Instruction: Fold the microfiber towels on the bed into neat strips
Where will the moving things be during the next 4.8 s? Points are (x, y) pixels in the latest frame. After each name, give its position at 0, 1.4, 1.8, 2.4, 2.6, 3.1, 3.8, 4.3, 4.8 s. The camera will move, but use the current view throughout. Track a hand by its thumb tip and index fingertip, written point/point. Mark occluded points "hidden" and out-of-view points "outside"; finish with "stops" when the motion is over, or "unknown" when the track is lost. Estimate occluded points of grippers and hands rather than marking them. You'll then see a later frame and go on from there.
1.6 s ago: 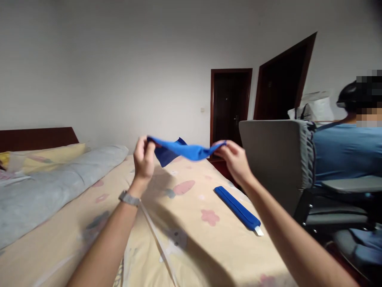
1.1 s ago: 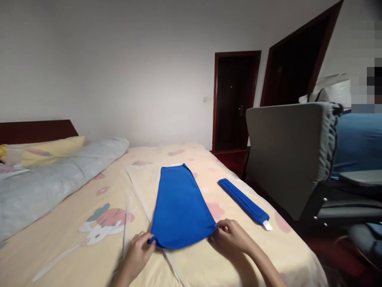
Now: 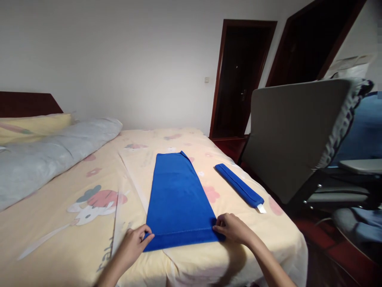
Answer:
blue microfiber towel: (177, 199) (176, 192) (177, 194) (177, 194) (177, 194) (176, 194) (176, 188) (177, 187) (177, 194)
right hand: (215, 226)/(217, 230) (212, 211)/(210, 212) (212, 214)/(210, 215) (213, 218)/(211, 214) (209, 219)/(205, 218) (203, 229)/(195, 223) (207, 203)/(206, 205) (209, 205)/(209, 208) (212, 214)/(211, 211)

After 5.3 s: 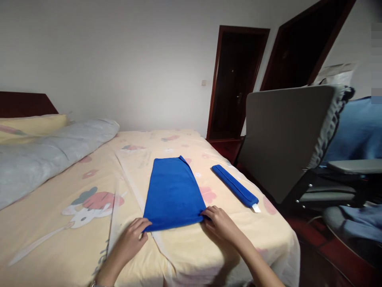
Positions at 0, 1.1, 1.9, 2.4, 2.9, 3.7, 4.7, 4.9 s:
left hand: (145, 230)/(153, 224) (144, 216)/(145, 214) (146, 217)/(149, 212) (147, 217)/(146, 213) (156, 230)/(163, 220) (148, 206)/(146, 210) (146, 211)/(143, 211) (146, 219)/(145, 218)
right hand: (208, 220)/(200, 216) (207, 208)/(206, 209) (207, 207)/(202, 204) (207, 211)/(204, 206) (207, 221)/(196, 212) (202, 197)/(202, 198) (205, 203)/(207, 200) (208, 209)/(209, 204)

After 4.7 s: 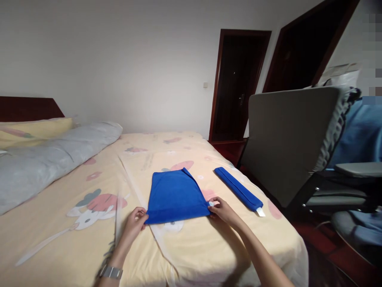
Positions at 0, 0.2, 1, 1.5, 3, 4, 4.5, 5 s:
blue microfiber towel: (176, 197) (176, 200) (176, 194) (176, 201) (177, 209) (178, 208) (175, 204) (175, 198)
left hand: (149, 214)/(146, 213) (149, 222)/(148, 221) (148, 217)/(150, 212) (149, 215)/(147, 211) (153, 219)/(153, 219) (152, 239)/(164, 227) (150, 229)/(157, 220) unknown
right hand: (208, 206)/(210, 203) (211, 212)/(212, 207) (210, 210)/(205, 204) (207, 205)/(206, 201) (203, 206)/(198, 203) (191, 187)/(190, 182) (205, 229)/(195, 216) (206, 202)/(205, 205)

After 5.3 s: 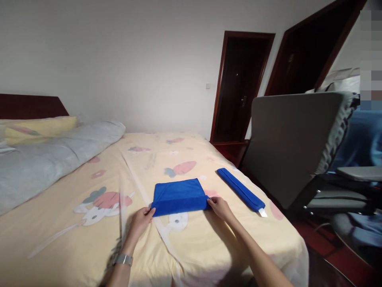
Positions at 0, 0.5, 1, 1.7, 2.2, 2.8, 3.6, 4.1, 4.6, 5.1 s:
blue microfiber towel: (179, 197) (179, 197) (181, 210) (178, 201) (179, 202) (182, 218) (181, 209) (210, 186) (247, 184) (247, 186)
left hand: (157, 207)/(154, 213) (156, 203)/(151, 209) (152, 221)/(152, 217) (155, 205)/(151, 201) (157, 203)/(151, 201) (153, 233)/(158, 218) (155, 212)/(157, 208) (180, 178)/(180, 173) (182, 230)/(185, 231) (168, 234)/(171, 235)
right hand: (208, 199)/(209, 206) (206, 197)/(210, 202) (215, 212)/(214, 206) (207, 199)/(207, 198) (205, 197)/(207, 195) (218, 230)/(208, 215) (211, 208)/(209, 208) (241, 194)/(237, 191) (256, 190)/(256, 193) (242, 181)/(246, 175)

